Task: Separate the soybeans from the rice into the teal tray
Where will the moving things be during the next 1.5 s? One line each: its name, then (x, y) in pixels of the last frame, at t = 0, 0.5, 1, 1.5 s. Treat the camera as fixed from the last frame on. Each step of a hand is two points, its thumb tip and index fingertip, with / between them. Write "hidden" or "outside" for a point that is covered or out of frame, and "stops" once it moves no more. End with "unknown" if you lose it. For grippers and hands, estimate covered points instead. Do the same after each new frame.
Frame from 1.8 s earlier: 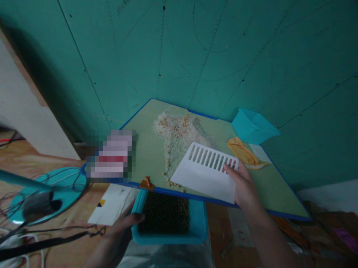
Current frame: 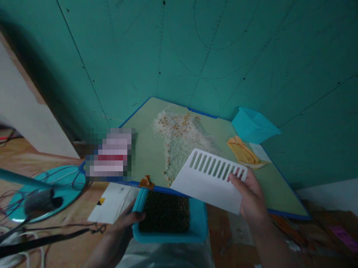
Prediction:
white slotted plastic scraper: (211, 180) (216, 174) (216, 172) (212, 173)
right hand: (230, 173)/(233, 172) (234, 169)/(238, 170) (233, 167)/(238, 168) (228, 168)/(233, 166)

